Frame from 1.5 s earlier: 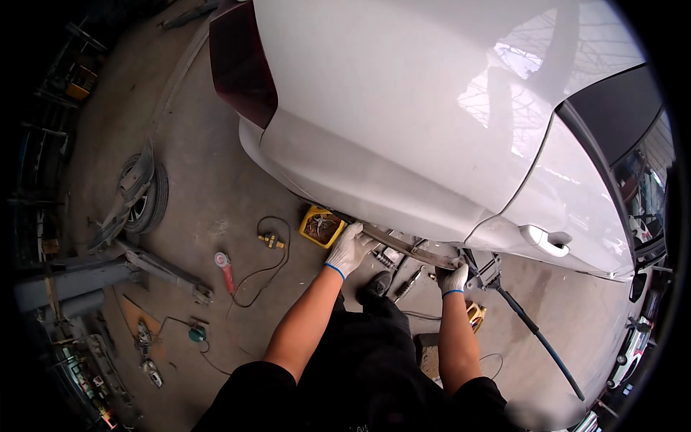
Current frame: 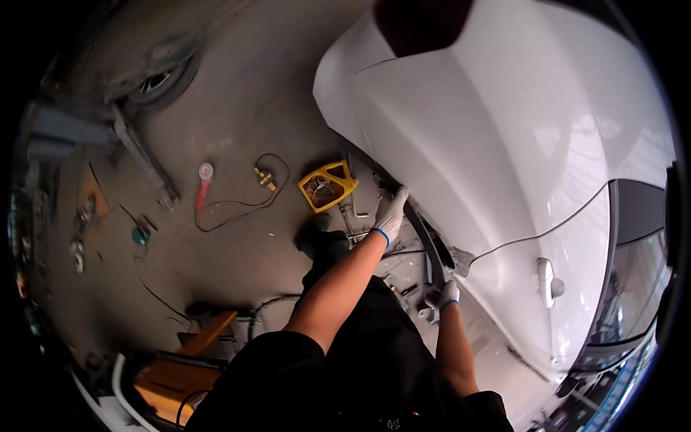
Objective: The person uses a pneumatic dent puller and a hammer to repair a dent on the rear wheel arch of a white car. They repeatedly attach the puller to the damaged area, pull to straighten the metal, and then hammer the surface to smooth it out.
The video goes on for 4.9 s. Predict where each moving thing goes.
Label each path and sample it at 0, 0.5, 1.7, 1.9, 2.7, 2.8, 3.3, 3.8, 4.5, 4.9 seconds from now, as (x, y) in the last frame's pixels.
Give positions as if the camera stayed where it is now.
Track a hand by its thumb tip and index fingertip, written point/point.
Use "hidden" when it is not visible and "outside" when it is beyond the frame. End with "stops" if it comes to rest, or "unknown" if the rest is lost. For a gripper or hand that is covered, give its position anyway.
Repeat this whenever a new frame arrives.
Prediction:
black wheel arch trim strip: (424, 235) (430, 220) (406, 213) (405, 214) (401, 202) (403, 203) (395, 215) (404, 226) (424, 231) (417, 234)
left hand: (400, 186)/(399, 185) (407, 181)/(404, 181) (365, 160)/(377, 166) (364, 160)/(379, 167) (244, 237)/(242, 241) (233, 239)/(233, 243) (346, 188)/(346, 193) (386, 201)/(386, 205) (396, 202)/(403, 200) (395, 201)/(402, 198)
right hand: (444, 274)/(434, 278) (436, 259)/(441, 253) (426, 263)/(434, 258) (426, 261)/(434, 257) (426, 252)/(432, 250) (424, 250)/(430, 246) (415, 257)/(425, 257) (413, 254)/(422, 257) (434, 271)/(448, 267) (444, 275)/(428, 265)

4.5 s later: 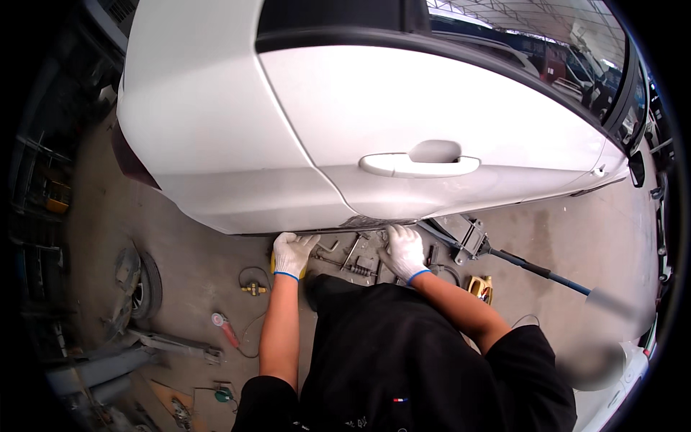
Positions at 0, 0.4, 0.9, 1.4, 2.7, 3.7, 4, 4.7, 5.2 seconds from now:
black wheel arch trim strip: (336, 230) (347, 232) (350, 235) (340, 239) (343, 236) (327, 237) (331, 238) (332, 232) (343, 232)
left hand: (293, 234)/(300, 226) (290, 236)/(298, 226) (282, 241)/(289, 234) (284, 243)/(291, 233) (273, 240)/(277, 229) (301, 242)/(305, 243) (318, 238)/(322, 240) (341, 249)/(334, 252) (346, 237)/(337, 242)
right hand: (378, 247)/(389, 231) (415, 231)/(399, 235) (409, 225)/(395, 218) (409, 229)/(395, 221) (404, 222)/(396, 220) (353, 236)/(352, 234) (354, 236)/(351, 234) (358, 234)/(354, 240) (362, 237)/(361, 240)

